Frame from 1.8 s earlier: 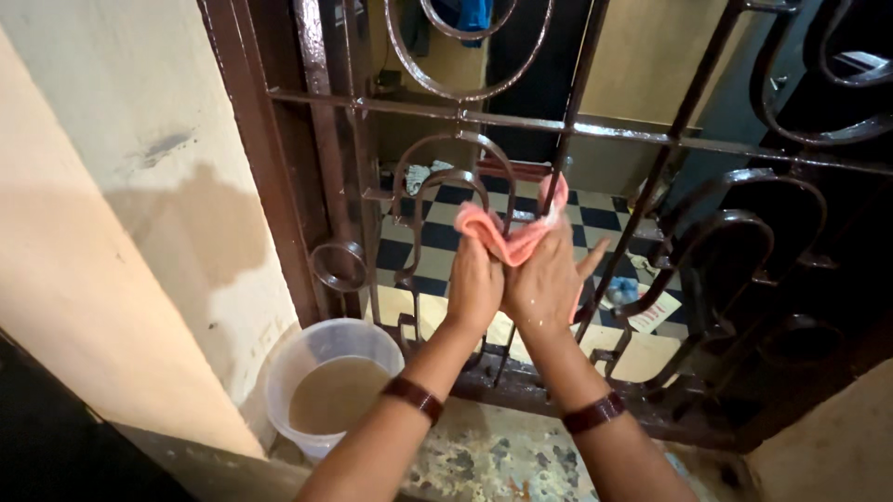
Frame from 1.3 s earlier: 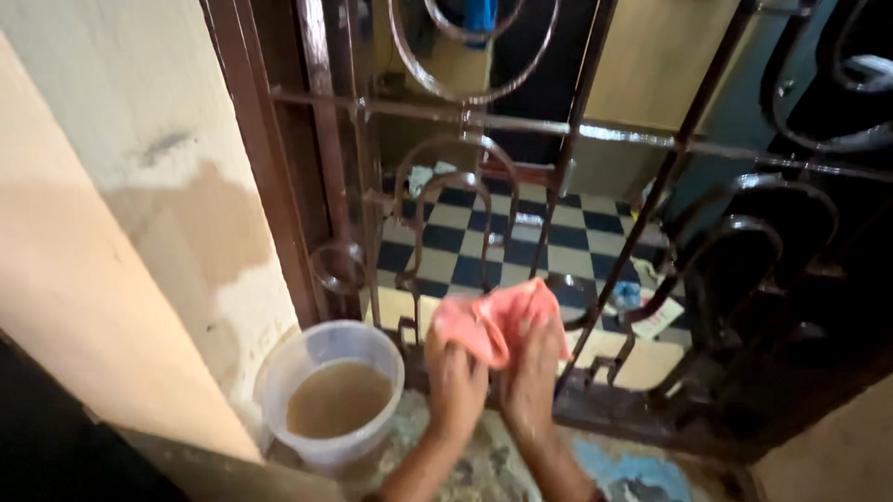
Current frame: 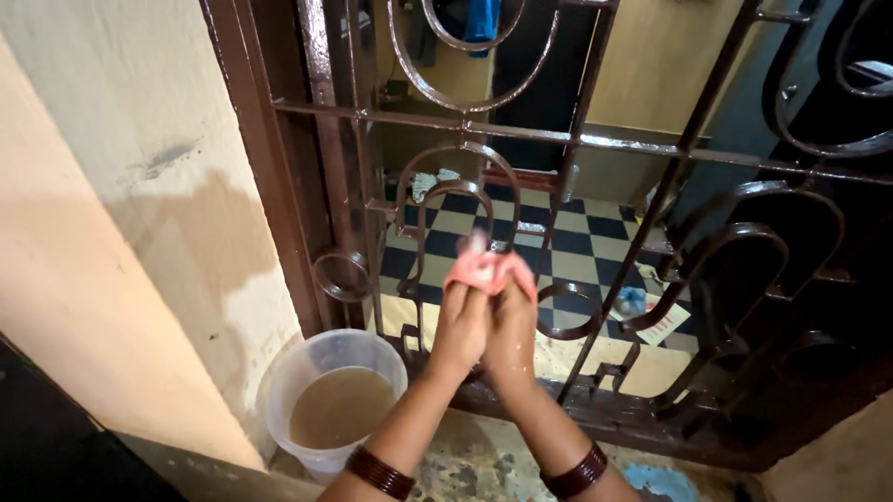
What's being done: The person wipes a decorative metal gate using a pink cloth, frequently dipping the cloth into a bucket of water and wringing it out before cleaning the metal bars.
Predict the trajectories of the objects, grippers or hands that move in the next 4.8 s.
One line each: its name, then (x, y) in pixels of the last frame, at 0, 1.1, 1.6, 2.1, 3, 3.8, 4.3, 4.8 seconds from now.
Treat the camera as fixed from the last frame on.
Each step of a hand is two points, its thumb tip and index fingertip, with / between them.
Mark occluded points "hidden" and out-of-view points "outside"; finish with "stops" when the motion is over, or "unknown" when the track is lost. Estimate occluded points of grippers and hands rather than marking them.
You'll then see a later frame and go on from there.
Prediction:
pink cloth: (490, 271) (489, 306) (487, 292) (489, 270) (478, 270) (484, 272) (396, 324) (351, 434)
left hand: (490, 284)/(495, 275) (471, 318)/(496, 289) (475, 309)/(489, 273) (492, 295)/(493, 263) (486, 311)/(497, 266) (479, 305)/(505, 274) (368, 334)/(364, 325) (320, 414)/(338, 408)
right hand: (484, 299)/(485, 286) (477, 319)/(474, 303) (482, 309)/(482, 291) (485, 296)/(486, 272) (476, 297)/(484, 272) (474, 304)/(483, 280) (397, 328)/(389, 320) (338, 415)/(338, 416)

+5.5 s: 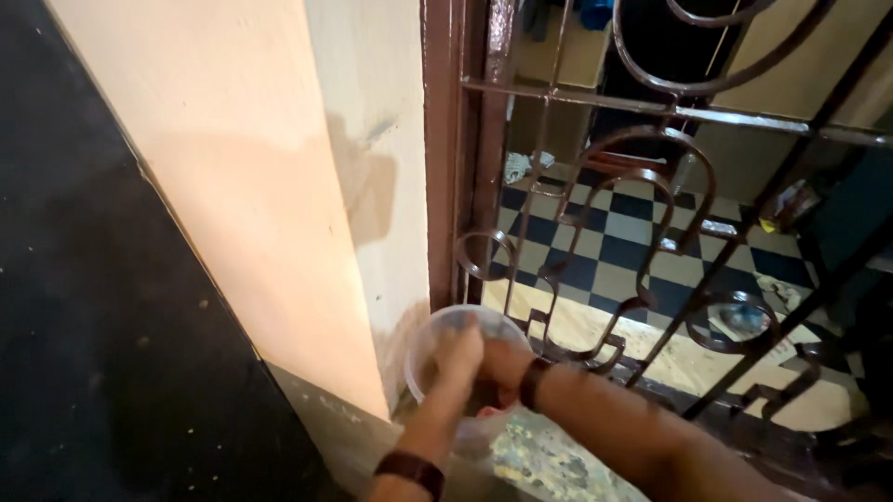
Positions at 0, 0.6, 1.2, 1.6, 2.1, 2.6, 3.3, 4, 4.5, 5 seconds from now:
pink cloth: (488, 410) (488, 386) (487, 355) (482, 358) (475, 360) (478, 360) (482, 360) (473, 337) (485, 329) (481, 319)
left hand: (472, 316)/(463, 328) (486, 364)/(488, 363) (477, 331)/(469, 325) (482, 399)/(475, 391) (461, 324)/(466, 309) (474, 405)/(476, 393) (499, 395)/(497, 377) (489, 355)/(481, 346) (479, 311)/(474, 276) (481, 328)/(497, 305)
right hand: (464, 374)/(476, 377) (461, 379)/(456, 367) (476, 292)/(500, 298) (478, 383)/(477, 375) (466, 296)/(464, 307) (481, 382)/(471, 389) (480, 310)/(486, 313) (499, 275)/(488, 282) (495, 320)/(477, 292) (487, 313)/(488, 292)

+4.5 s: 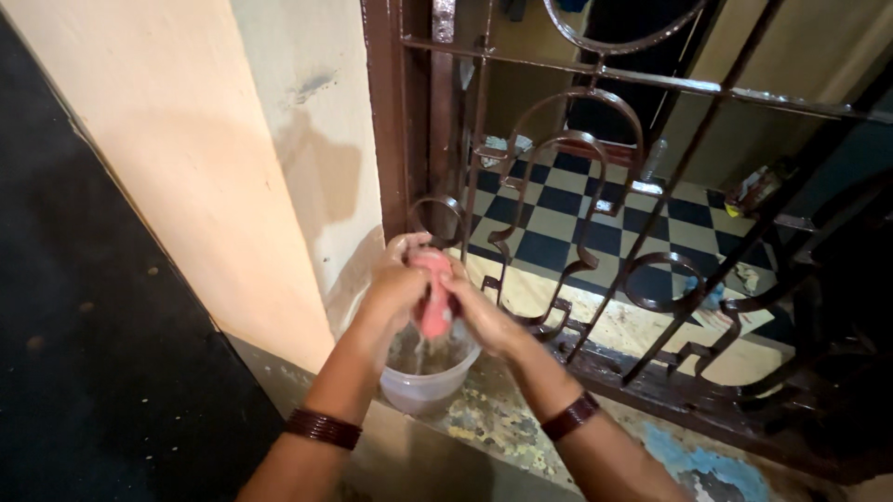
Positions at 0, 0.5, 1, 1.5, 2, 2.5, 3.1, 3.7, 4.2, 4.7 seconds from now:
pink cloth: (434, 290) (431, 282) (409, 279) (419, 311) (425, 302) (430, 292) (428, 301) (426, 310) (435, 293) (597, 310)
left hand: (429, 274)/(426, 241) (428, 288)/(445, 267) (423, 270)/(420, 283) (442, 316)/(436, 308) (424, 300)/(421, 268) (427, 286)/(429, 279) (439, 313)/(424, 305) (420, 298)/(420, 291) (417, 286)/(418, 275) (576, 306)/(582, 296)
right hand: (441, 279)/(427, 255) (439, 277)/(442, 258) (443, 304)/(413, 254) (438, 290)/(419, 263) (435, 311)/(435, 288) (433, 319)/(424, 278) (440, 288)/(441, 280) (432, 312)/(432, 305) (441, 309)/(437, 284) (618, 327)/(635, 314)

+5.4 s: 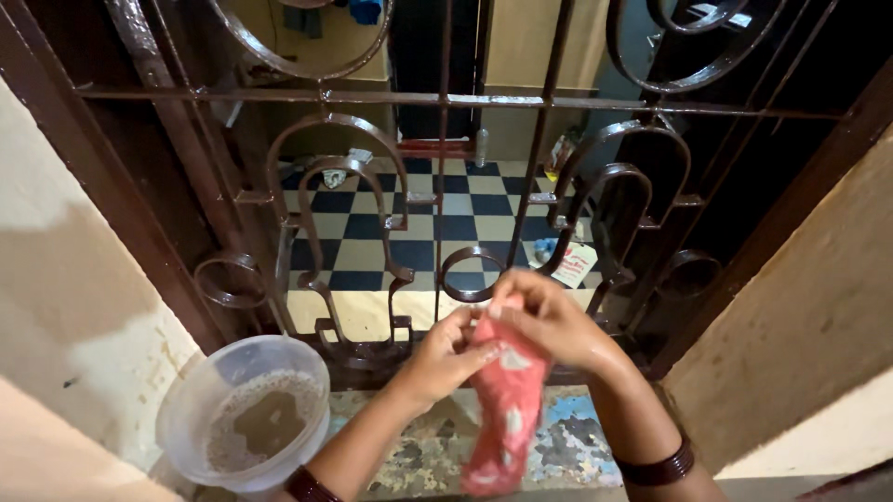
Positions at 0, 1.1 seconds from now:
pink cloth: (505, 390) (515, 234)
left hand: (504, 348)/(497, 321) (513, 253)/(490, 216)
right hand: (499, 306)/(500, 305) (527, 245)/(560, 212)

